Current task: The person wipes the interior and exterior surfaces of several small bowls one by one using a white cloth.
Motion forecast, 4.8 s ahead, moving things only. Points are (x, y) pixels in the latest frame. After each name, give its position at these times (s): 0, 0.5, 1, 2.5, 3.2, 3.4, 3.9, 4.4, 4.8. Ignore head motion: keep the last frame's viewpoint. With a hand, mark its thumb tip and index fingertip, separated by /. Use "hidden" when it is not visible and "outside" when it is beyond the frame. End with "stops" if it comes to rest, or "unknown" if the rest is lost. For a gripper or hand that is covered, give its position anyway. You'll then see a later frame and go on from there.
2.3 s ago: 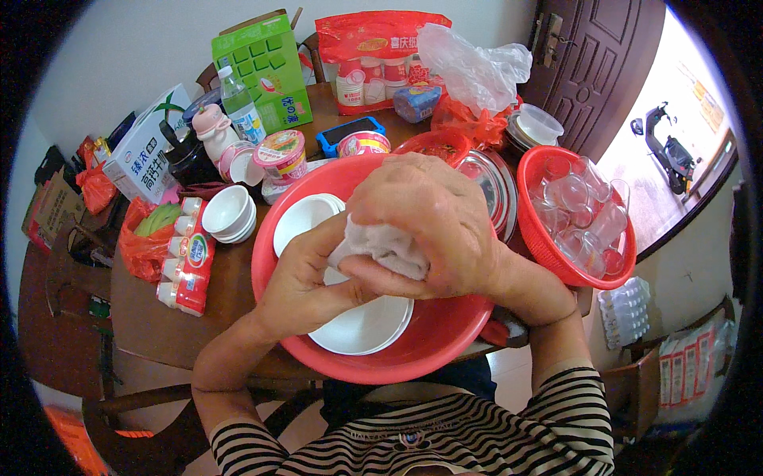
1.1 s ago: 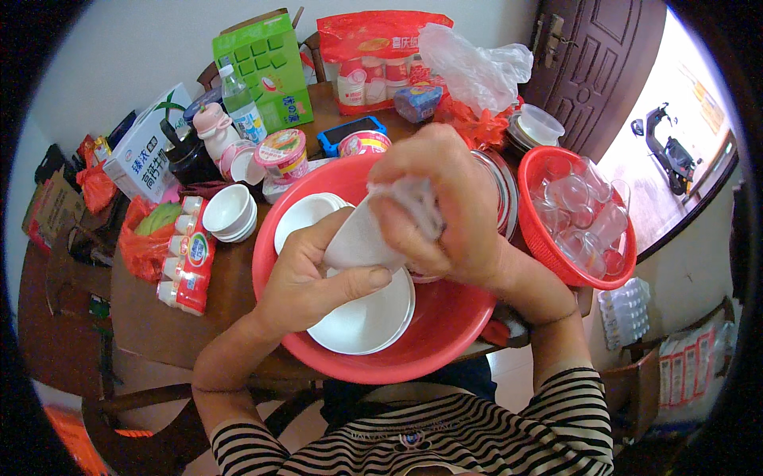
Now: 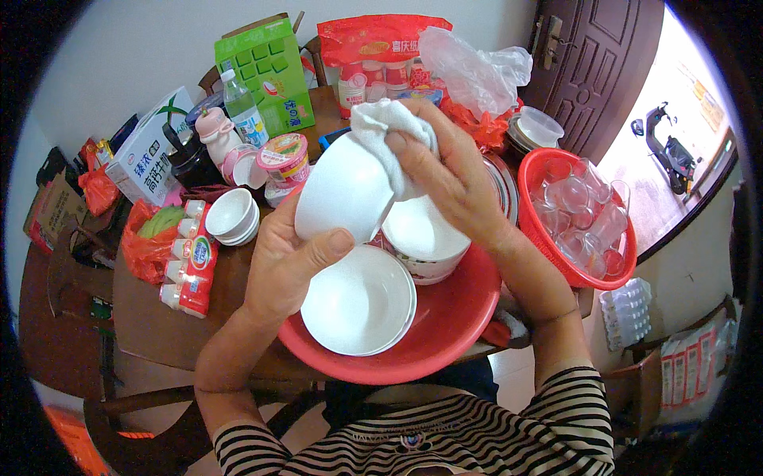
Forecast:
small white bowl with blue logo: (343, 194) (356, 225) (311, 182) (343, 229) (342, 160) (326, 187) (364, 237) (354, 219) (349, 231)
white cloth: (393, 140) (392, 182) (357, 170) (368, 202) (387, 219) (362, 273) (376, 220) (352, 184) (364, 226)
left hand: (347, 235)/(345, 178) (358, 261)/(363, 206) (246, 186)/(297, 150) (370, 267)/(366, 201) (282, 220)/(309, 150) (254, 205)/(313, 172) (315, 226)/(360, 196) (297, 215)/(345, 190) (318, 236)/(358, 194)
right hand: (395, 149)/(378, 121) (393, 205)/(366, 159) (364, 208)/(338, 148) (388, 216)/(354, 182) (363, 233)/(358, 167) (360, 270)/(334, 226) (373, 229)/(374, 187) (381, 217)/(348, 182) (388, 265)/(371, 252)

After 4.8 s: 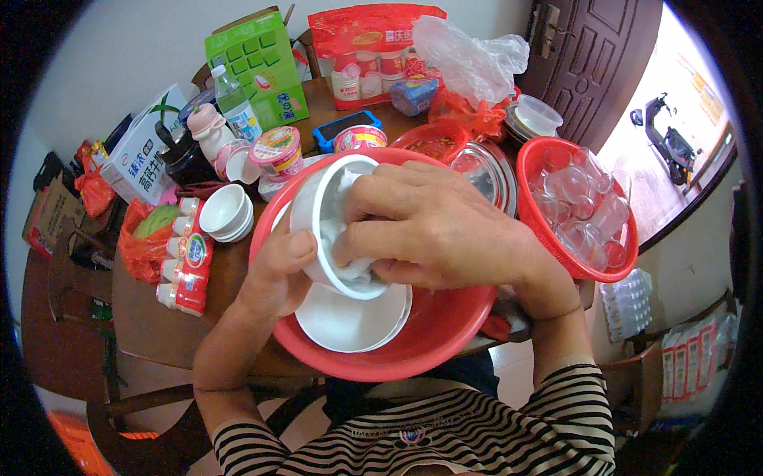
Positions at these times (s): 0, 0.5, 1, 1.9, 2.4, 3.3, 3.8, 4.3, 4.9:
small white bowl with blue logo: (339, 226) (332, 221) (361, 244) (324, 210) (340, 230) (334, 220) (332, 232) (334, 215) (371, 271)
white cloth: (353, 220) (347, 234) (369, 192) (338, 234) (342, 228) (342, 214) (334, 264) (343, 249) (409, 158)
left hand: (303, 232)/(348, 187) (291, 255)/(326, 165) (309, 248)/(344, 186) (273, 224)/(308, 169) (273, 230)/(330, 181) (234, 210)/(305, 176) (274, 239)/(334, 180) (236, 215)/(314, 177) (326, 329)/(349, 278)
right hand: (379, 261)/(360, 248) (377, 245)/(353, 226) (371, 215)/(361, 188) (360, 254)/(331, 222) (358, 255)/(340, 223) (365, 231)/(349, 195) (349, 267)/(328, 244) (357, 298)/(330, 248) (425, 175)/(391, 122)

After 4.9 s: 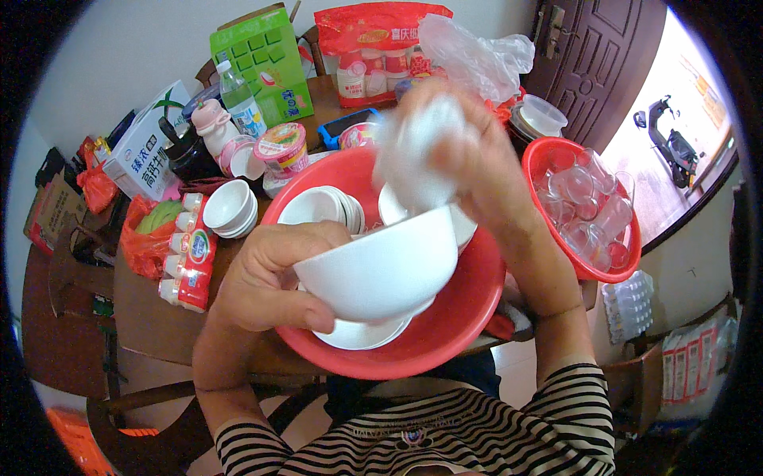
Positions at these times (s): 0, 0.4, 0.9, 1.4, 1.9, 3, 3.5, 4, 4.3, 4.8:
small white bowl with blue logo: (379, 267) (345, 218) (349, 160) (359, 168) (355, 205) (365, 170) (337, 192) (356, 170) (357, 183) (359, 180)
white cloth: (420, 155) (343, 194) (419, 134) (439, 121) (389, 216) (447, 128) (387, 199) (422, 139) (399, 173) (374, 192)
left hand: (334, 325)/(357, 274) (329, 251)/(336, 186) (355, 205)/(352, 142) (334, 260)/(324, 150) (385, 272)/(385, 196) (362, 276)/(372, 203) (356, 268)/(352, 163) (365, 258)/(367, 166) (370, 251)/(372, 177) (368, 249)/(369, 166)
right hand: (436, 171)/(401, 118) (358, 254)/(342, 215) (414, 186)/(411, 140) (435, 132)/(411, 79) (385, 247)/(381, 194) (461, 134)/(417, 76) (363, 244)/(368, 185) (407, 182)/(392, 104) (395, 209)/(373, 146) (387, 234)/(366, 158)

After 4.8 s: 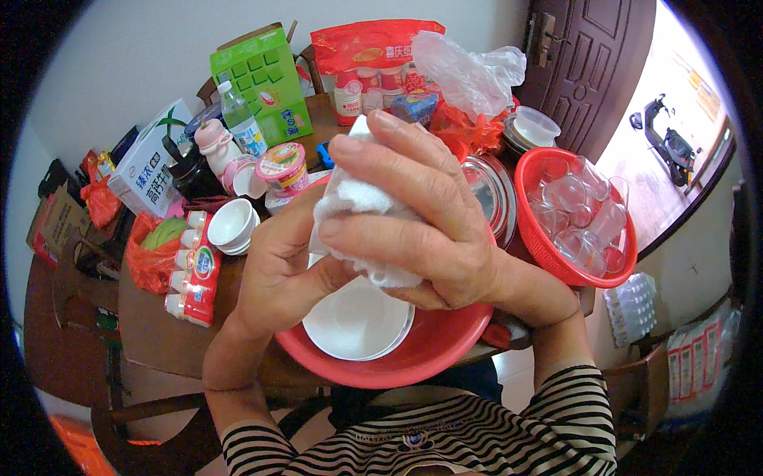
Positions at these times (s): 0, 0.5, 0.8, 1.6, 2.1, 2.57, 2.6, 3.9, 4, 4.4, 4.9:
small white bowl with blue logo: (352, 202) (357, 195) (346, 212) (356, 201) (350, 192) (365, 191) (364, 192) (364, 199) (361, 198) (358, 224) (322, 192)
white cloth: (364, 214) (429, 153) (397, 218) (363, 210) (410, 166) (430, 162) (429, 162) (433, 167) (428, 162) (393, 193) (396, 202)
left hand: (361, 265)/(361, 189) (359, 292)/(354, 191) (364, 311)/(361, 215) (369, 270)/(362, 196) (366, 274)/(361, 203) (369, 282)/(376, 221) (370, 282)/(375, 218) (377, 282)/(374, 224) (374, 279)/(370, 220) (373, 290)/(374, 234) (224, 240)/(305, 165)
right hand: (377, 251)/(355, 186) (427, 166)/(393, 113) (376, 263)/(377, 193) (377, 256)/(346, 203) (403, 203)/(378, 127) (434, 135)/(379, 113) (432, 140)/(381, 113) (431, 171)/(386, 122) (430, 148)/(384, 117) (399, 237)/(364, 194) (384, 254)/(360, 193)

